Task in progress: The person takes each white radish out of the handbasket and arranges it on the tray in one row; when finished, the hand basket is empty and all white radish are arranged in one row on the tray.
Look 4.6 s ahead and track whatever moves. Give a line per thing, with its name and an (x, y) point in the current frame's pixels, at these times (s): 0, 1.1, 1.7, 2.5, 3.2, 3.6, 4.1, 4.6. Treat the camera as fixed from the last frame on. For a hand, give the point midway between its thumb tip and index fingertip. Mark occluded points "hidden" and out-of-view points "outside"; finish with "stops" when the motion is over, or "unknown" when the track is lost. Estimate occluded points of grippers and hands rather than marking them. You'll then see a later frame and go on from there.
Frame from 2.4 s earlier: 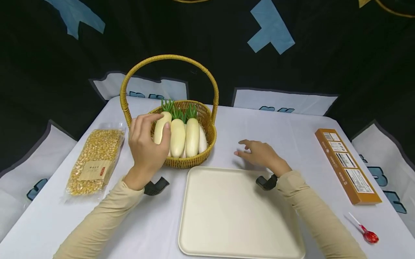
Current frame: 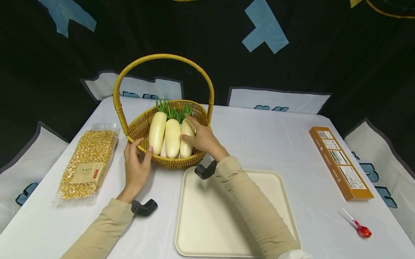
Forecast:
large cream-white radish with green top: (187, 137) (189, 140) (193, 197) (190, 220) (184, 216) (186, 217) (189, 217) (189, 217)
right hand: (179, 125) (187, 131) (190, 186) (183, 211) (187, 203) (193, 199) (197, 192) (186, 152)

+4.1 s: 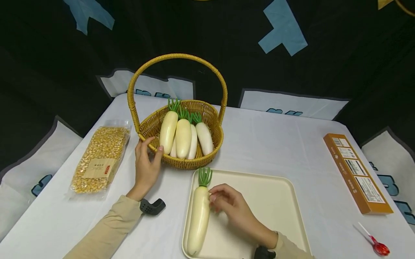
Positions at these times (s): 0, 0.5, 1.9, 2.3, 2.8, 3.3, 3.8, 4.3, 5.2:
large cream-white radish with green top: (184, 138) (184, 138) (185, 134) (185, 133) (184, 132) (193, 149) (222, 192) (230, 219) (216, 222)
right hand: (206, 194) (197, 154) (186, 127) (185, 126) (183, 128) (192, 146) (218, 191) (226, 215) (218, 215)

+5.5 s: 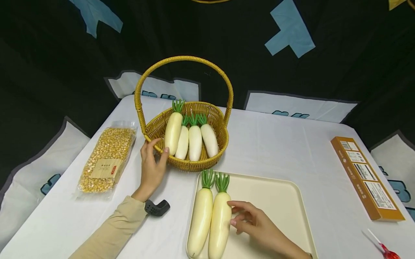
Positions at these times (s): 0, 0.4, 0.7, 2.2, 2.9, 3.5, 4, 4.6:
large cream-white radish with green top: (173, 133) (173, 133) (173, 133) (173, 133) (174, 133) (177, 133) (180, 127) (196, 145)
right hand: (225, 210) (226, 194) (217, 175) (175, 123) (173, 126) (172, 124) (179, 118) (198, 137)

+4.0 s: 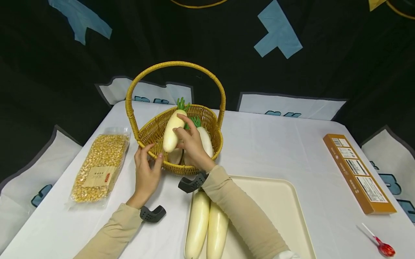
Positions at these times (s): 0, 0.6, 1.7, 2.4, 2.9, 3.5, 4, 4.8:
large cream-white radish with green top: (174, 131) (190, 148) (241, 225) (238, 226) (239, 226) (246, 226) stops
right hand: (172, 122) (191, 140) (238, 222) (232, 225) (238, 208) (245, 203) (239, 197) (205, 140)

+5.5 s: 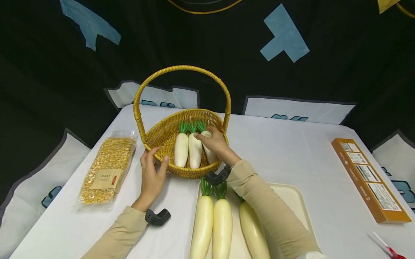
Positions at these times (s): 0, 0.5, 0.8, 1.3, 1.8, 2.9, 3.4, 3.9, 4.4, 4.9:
white radish with green top: (209, 147) (209, 147) (208, 147) (204, 142) (200, 141) (246, 181) (277, 227) (266, 233) (273, 233) (271, 235)
right hand: (196, 130) (197, 133) (202, 135) (197, 131) (194, 132) (238, 176) (266, 221) (256, 222) (270, 212) (273, 202)

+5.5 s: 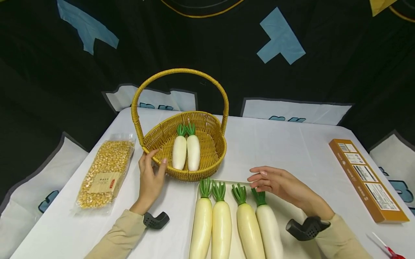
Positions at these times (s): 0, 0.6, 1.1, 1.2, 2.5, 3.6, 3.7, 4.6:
white radish with green top: (193, 153) (193, 153) (193, 153) (193, 153) (190, 148) (187, 152) (188, 152) (291, 216)
right hand: (250, 172) (215, 136) (199, 128) (196, 128) (191, 137) (180, 143) (182, 143) (280, 207)

